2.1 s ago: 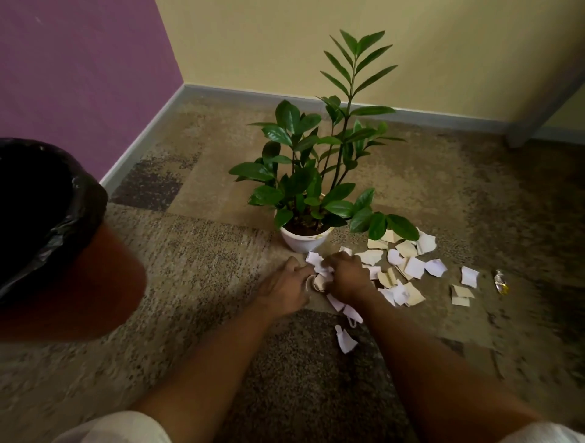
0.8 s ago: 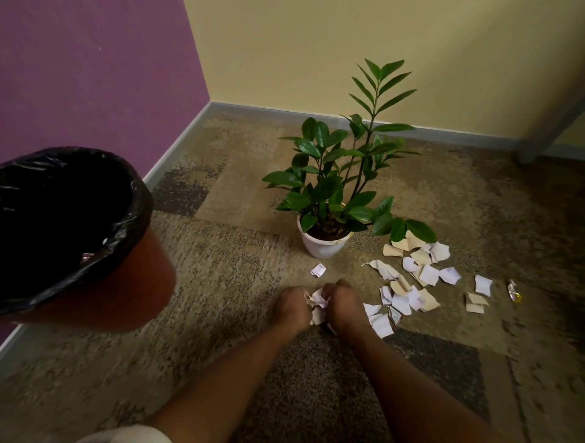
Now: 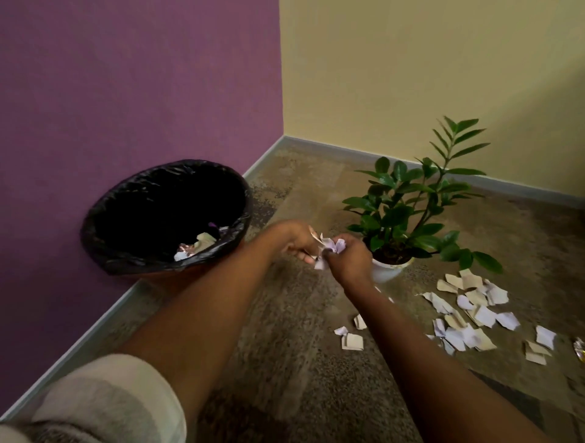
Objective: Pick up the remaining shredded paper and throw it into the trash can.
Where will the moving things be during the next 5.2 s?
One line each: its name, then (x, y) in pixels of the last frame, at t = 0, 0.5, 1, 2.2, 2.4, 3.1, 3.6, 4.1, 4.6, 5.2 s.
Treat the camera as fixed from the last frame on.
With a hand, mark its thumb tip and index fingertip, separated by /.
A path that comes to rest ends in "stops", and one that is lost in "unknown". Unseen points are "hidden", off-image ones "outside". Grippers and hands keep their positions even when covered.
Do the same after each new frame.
bunch of white and tan paper scraps: (328, 246) (235, 173) (203, 240) hidden hidden hidden hidden hidden hidden hidden
bunch of white and tan paper scraps: hidden hidden hidden (376, 320) (387, 327) (378, 308) (374, 320) (371, 298) (296, 205) (209, 233)
left hand: (317, 255)/(322, 254) (222, 193)/(230, 186) (222, 185)/(223, 187) (336, 357)/(351, 304) (344, 353)/(353, 302) (364, 335)/(373, 289) (362, 327)/(360, 307) (360, 300)/(360, 292) (281, 221)/(280, 218) (196, 202)/(204, 194)
right hand: (328, 244)/(331, 251) (226, 171)/(238, 181) (237, 198)/(233, 172) (421, 392)/(433, 333) (408, 366)/(420, 326) (386, 321)/(385, 290) (390, 331)/(387, 316) (372, 303)/(374, 298) (293, 215)/(294, 214) (208, 200)/(220, 185)

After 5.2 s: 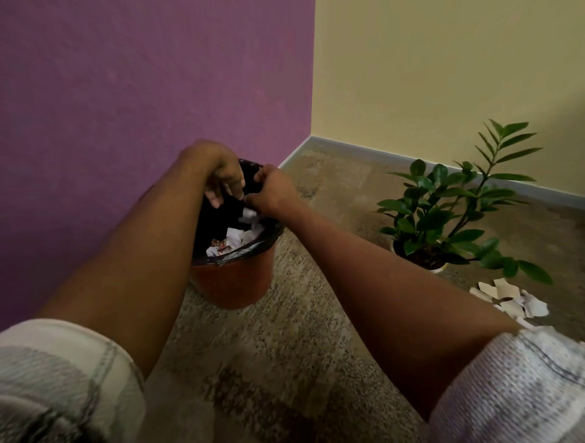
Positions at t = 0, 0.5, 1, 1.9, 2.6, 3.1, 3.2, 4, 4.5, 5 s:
small bunch of paper scraps and strips: hidden (407, 329) (407, 329) (407, 333) (384, 315) (328, 202) (301, 181) hidden hidden hidden
left hand: (235, 200)/(241, 192) (339, 208)/(343, 208) (399, 323)/(400, 306) (400, 341)/(404, 323) (376, 316)/(379, 307) (318, 207)/(318, 198) (295, 192)/(292, 182) (292, 194)/(290, 192) (422, 288)/(412, 285) (450, 338)/(457, 314)
right hand: (247, 198)/(259, 184) (355, 193)/(352, 195) (423, 307)/(420, 308) (407, 340)/(408, 325) (388, 318)/(387, 318) (325, 211)/(334, 209) (305, 193)/(312, 189) (303, 192)/(302, 190) (487, 280)/(484, 283) (567, 357)/(551, 349)

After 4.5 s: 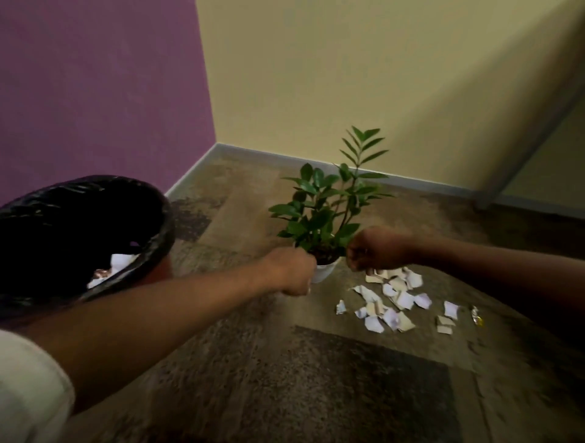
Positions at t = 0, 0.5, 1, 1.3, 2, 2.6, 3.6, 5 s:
bunch of white and tan paper scraps: (379, 310) (379, 310) (379, 310) (379, 310) (390, 305) (377, 299) (129, 197) hidden
left hand: (310, 285)/(303, 284) (346, 324)/(353, 300) (344, 328)/(350, 278) (348, 328)/(353, 279) (383, 330)/(378, 302) (373, 317)/(372, 304) (126, 209)/(136, 193) (318, 303)/(319, 296)
right hand: (361, 268)/(358, 271) (431, 318)/(421, 314) (467, 325)/(464, 299) (452, 323)/(451, 300) (388, 333)/(393, 306) (380, 316)/(376, 310) (136, 211)/(141, 201) (341, 312)/(335, 312)

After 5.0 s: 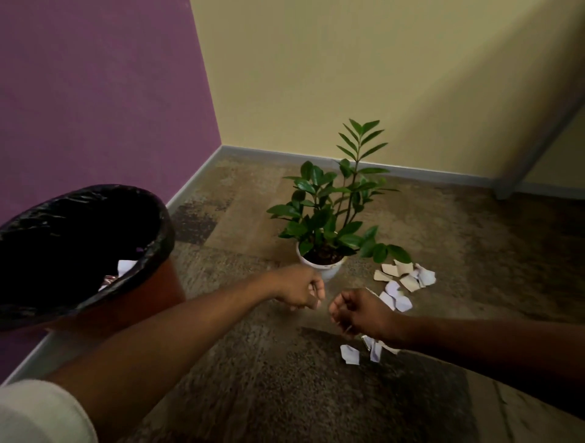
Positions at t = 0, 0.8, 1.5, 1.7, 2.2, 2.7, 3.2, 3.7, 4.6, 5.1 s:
bunch of white and tan paper scraps: (394, 298) (388, 310) (386, 321) (380, 326) (361, 307) (297, 270) (185, 201) (125, 224) hidden hidden
left hand: (320, 306)/(322, 299) (357, 359)/(356, 317) (377, 331)/(377, 305) (376, 328)/(373, 315) (348, 307)/(347, 305) (281, 277)/(279, 278) (170, 214)/(168, 212) (102, 233)/(116, 226) (250, 259)/(254, 257) (341, 332)/(343, 306)
right hand: (345, 315)/(338, 315) (398, 323)/(400, 283) (391, 344)/(378, 307) (382, 333)/(371, 318) (360, 309)/(363, 308) (286, 270)/(292, 271) (168, 201)/(185, 207) (114, 244)/(129, 200) (269, 269)/(269, 270) (388, 333)/(380, 317)

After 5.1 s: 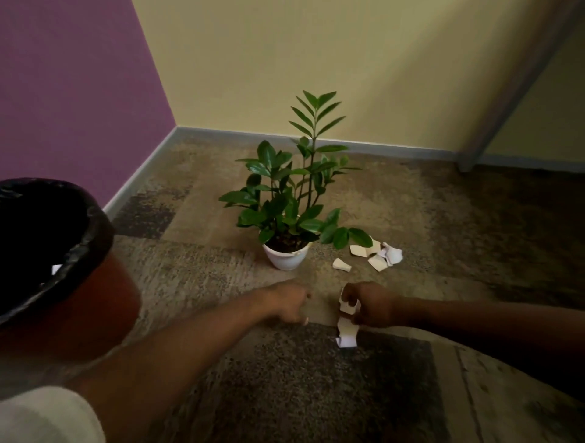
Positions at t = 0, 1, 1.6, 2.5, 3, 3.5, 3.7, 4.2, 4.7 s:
bunch of tan and white paper scraps: (378, 254) (368, 251) (349, 282) (285, 274) (102, 221) outside (9, 240) (9, 290) hidden
left hand: (306, 321)/(309, 293) (333, 275)/(330, 260) (352, 284)/(344, 274) (271, 281)/(265, 277) (77, 229)/(84, 222) outside outside/(1, 220) (95, 218)/(96, 216) (279, 298)/(282, 286)
right hand: (354, 318)/(346, 302) (373, 263)/(366, 236) (349, 283)/(344, 278) (287, 272)/(280, 270) (108, 231)/(103, 216) outside/(7, 204) (8, 253)/(10, 204) (102, 230)/(99, 215) (293, 280)/(291, 284)

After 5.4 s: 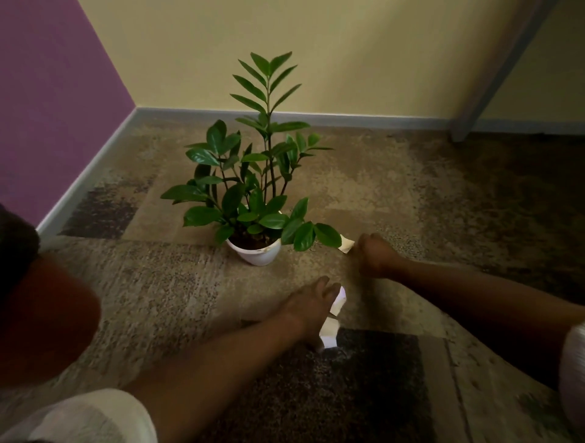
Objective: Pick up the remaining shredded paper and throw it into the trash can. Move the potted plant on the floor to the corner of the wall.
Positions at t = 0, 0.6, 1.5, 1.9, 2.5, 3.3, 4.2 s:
few tan and white paper scraps: (332, 320) (334, 322) (293, 317) (245, 304) outside outside hidden
left hand: (317, 349)/(338, 283) (329, 349)/(344, 301) (291, 319)/(289, 310) (240, 305)/(242, 301) outside outside (234, 274)/(246, 248)
right hand: (363, 264)/(362, 250) (342, 260)/(333, 242) (319, 308)/(316, 308) (250, 307)/(249, 297) outside (10, 220)/outside (267, 258)/(254, 245)

